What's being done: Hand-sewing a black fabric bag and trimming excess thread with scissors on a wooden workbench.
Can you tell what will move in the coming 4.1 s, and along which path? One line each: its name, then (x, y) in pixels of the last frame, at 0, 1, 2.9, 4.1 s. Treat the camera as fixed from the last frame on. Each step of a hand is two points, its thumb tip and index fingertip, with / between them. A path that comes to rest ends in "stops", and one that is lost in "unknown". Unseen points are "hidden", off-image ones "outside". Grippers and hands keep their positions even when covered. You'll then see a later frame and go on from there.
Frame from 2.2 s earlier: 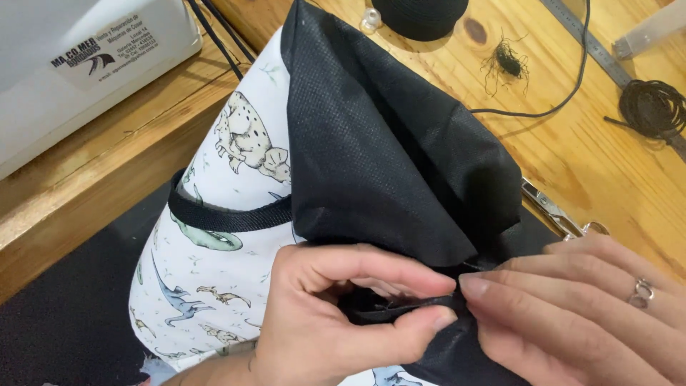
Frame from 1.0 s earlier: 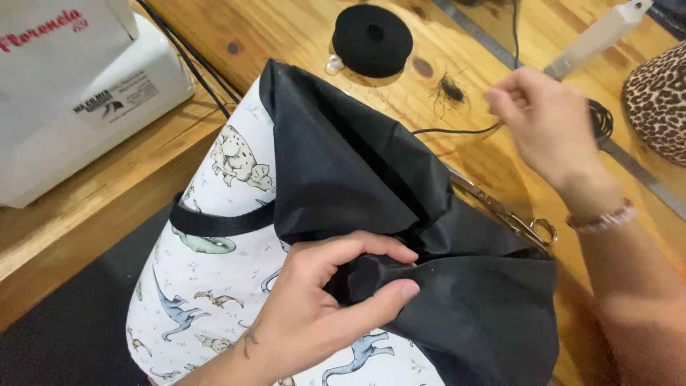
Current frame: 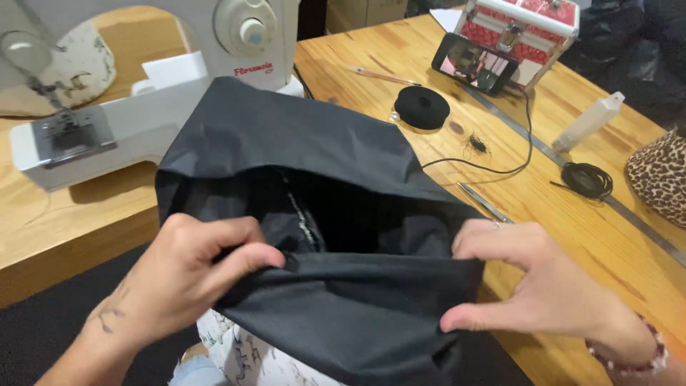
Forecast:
dinosaur-print bag with black lining: (316, 231) (361, 212) (362, 149) (367, 145)
metal scissors: (488, 205) (488, 205) hidden (467, 202)
left hand: (277, 254)/(261, 272) (332, 213)/(326, 234) (385, 170)/(378, 183) (391, 160)/(379, 178)
right hand: (444, 327)/(462, 278) (492, 190)/(486, 188) (497, 191)/(495, 193) (461, 191)/(456, 213)

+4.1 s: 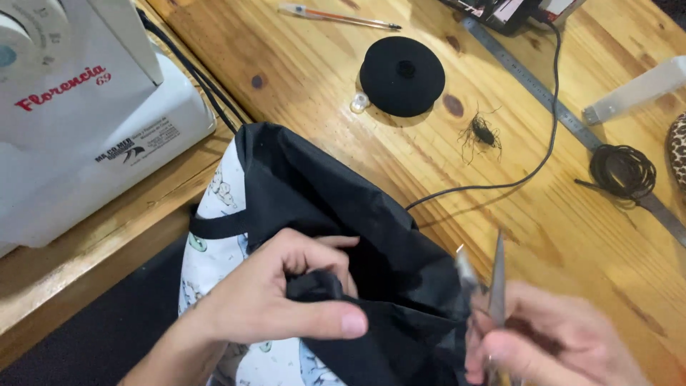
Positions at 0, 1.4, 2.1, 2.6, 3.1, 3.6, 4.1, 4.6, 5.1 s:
dinosaur-print bag with black lining: (322, 257) (324, 247) (327, 242) (321, 243) (318, 245) (315, 244) (314, 243) (317, 244) (319, 246)
metal scissors: (488, 316) (430, 334) (427, 328) (432, 326) (417, 331) (413, 336) (412, 332) (436, 313) (423, 332)
left hand: (364, 317)/(347, 316) (383, 275)/(385, 286) (355, 273)/(378, 291) (376, 308)/(378, 285) (373, 313)/(377, 278) (361, 317)/(372, 279) (364, 322)/(374, 283) (376, 323)/(383, 270) (378, 326)/(383, 278)
right hand: (486, 337)/(474, 352) (415, 334)/(430, 341) (409, 332)/(430, 341) (414, 335)/(434, 342) (397, 341)/(432, 349) (396, 350)/(430, 355) (393, 346)/(425, 353) (417, 322)/(439, 336) (405, 341)/(444, 351)

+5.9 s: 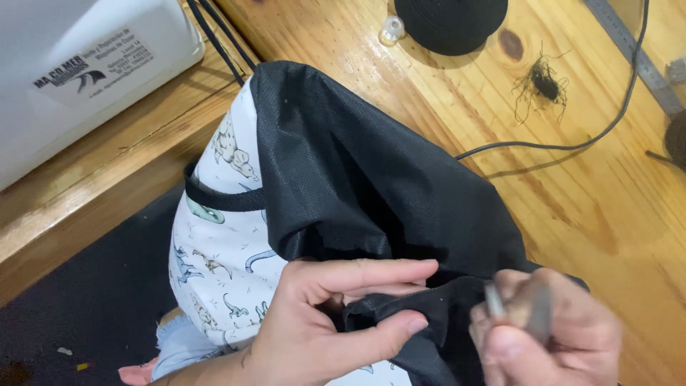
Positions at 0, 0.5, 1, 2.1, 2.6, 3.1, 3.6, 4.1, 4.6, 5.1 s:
metal scissors: (517, 316) (483, 322) (462, 333) (467, 332) (459, 336) (456, 336) (456, 338) (460, 332) (477, 338) (460, 341)
left hand: (419, 326)/(431, 267) (405, 310)/(424, 277) (416, 321)/(428, 285) (416, 327)/(424, 276) (420, 329)/(424, 279) (420, 329)/(426, 281) (417, 331)/(425, 282) (416, 326)/(430, 281) (419, 334)/(428, 283) (420, 332)/(426, 287)
right hand: (492, 328)/(513, 343) (460, 337)/(504, 353) (435, 338)/(499, 357) (444, 340)/(506, 358) (438, 343)/(497, 359) (435, 345)/(492, 359) (435, 347)/(493, 359) (443, 347)/(492, 358) (455, 351)/(513, 366) (440, 347)/(502, 364)

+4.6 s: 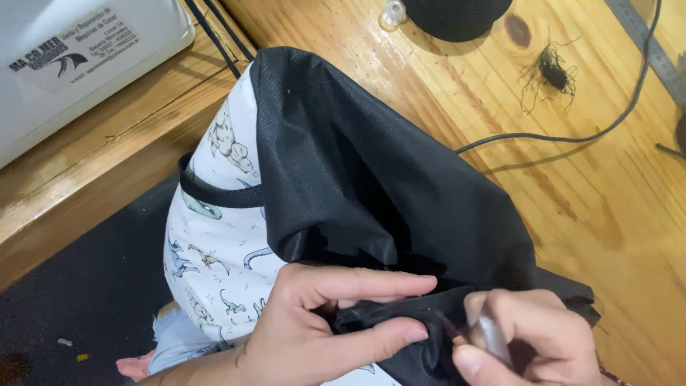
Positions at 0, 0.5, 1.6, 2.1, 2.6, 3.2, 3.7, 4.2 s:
dinosaur-print bag with black lining: (343, 214) (340, 214) (370, 275) (423, 260) (396, 116) (363, 240) (375, 247) (370, 231)
metal scissors: (480, 338) (462, 340) hidden hidden (569, 293) (499, 337) (491, 379) outside
left hand: (420, 334)/(430, 281) (422, 331)/(428, 285) (562, 109)/(599, 109) (562, 50)/(615, 22) outside/(506, 284) outside/(361, 361) (392, 355)/(387, 354) (370, 301)/(374, 315)
right hand: (458, 351)/(517, 367) (441, 346)/(505, 364) (463, 319)/(470, 318) (472, 336)/(454, 322) (564, 308)/(532, 293) (485, 346)/(474, 342) outside/(482, 381) (449, 382)/outside

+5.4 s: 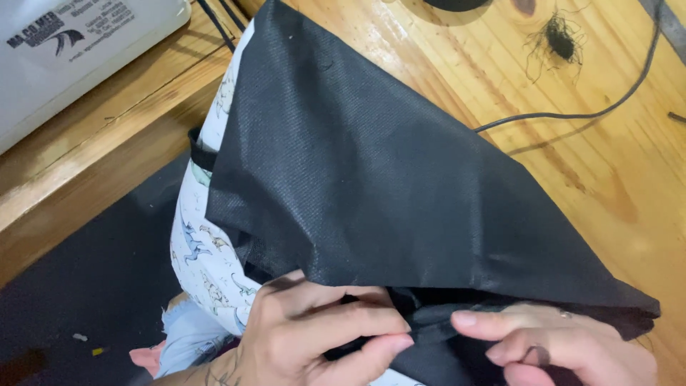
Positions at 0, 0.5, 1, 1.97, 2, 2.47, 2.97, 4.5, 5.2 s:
dinosaur-print bag with black lining: (370, 204) (367, 207) (359, 208) (367, 222) (367, 223) (364, 221) (383, 214) (386, 197) (376, 208)
metal scissors: (533, 359) (516, 362) (475, 322) (508, 333) (507, 337) (501, 309) (537, 340) (468, 351) (501, 331)
left hand: (408, 329)/(401, 325) (394, 308)/(392, 298) (377, 304)/(374, 267) (401, 321)/(399, 301) (397, 318)/(398, 298) (407, 318)/(405, 306) (489, 283)/(486, 261) (430, 328)/(447, 311) (428, 323)/(437, 308)
right hand: (511, 367)/(500, 351) (484, 351)/(481, 360) (466, 331)/(454, 322) (488, 346)/(500, 346) (484, 346)/(503, 353) (483, 317)/(508, 342) (528, 364)/(552, 365) (449, 346)/(505, 361) (478, 341)/(528, 358)

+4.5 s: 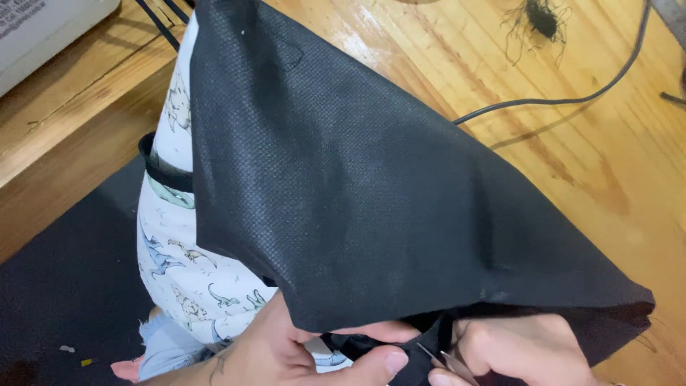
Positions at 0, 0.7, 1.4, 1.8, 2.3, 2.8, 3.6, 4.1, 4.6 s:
dinosaur-print bag with black lining: (348, 204) (337, 217) (335, 206) (336, 208) (335, 206) (338, 205) (329, 207) (332, 205) (335, 202)
metal scissors: (452, 367) (482, 352) (451, 365) (448, 362) (447, 360) (446, 353) (455, 350) (448, 352) (445, 347)
left hand: (399, 355)/(418, 333) (397, 349)/(408, 329) (402, 357)/(414, 336) (405, 361)/(420, 342) (407, 357)/(414, 343) (408, 352)/(409, 335) (384, 327)/(409, 311) (388, 326)/(417, 316) (387, 329)/(415, 318)
right hand: (431, 363)/(492, 377) (456, 365)/(513, 381) (425, 361)/(503, 383) (430, 362)/(496, 384) (427, 358)/(492, 384) (426, 354)/(490, 383) (432, 353)/(503, 381) (429, 350)/(500, 380) (426, 348)/(494, 377)

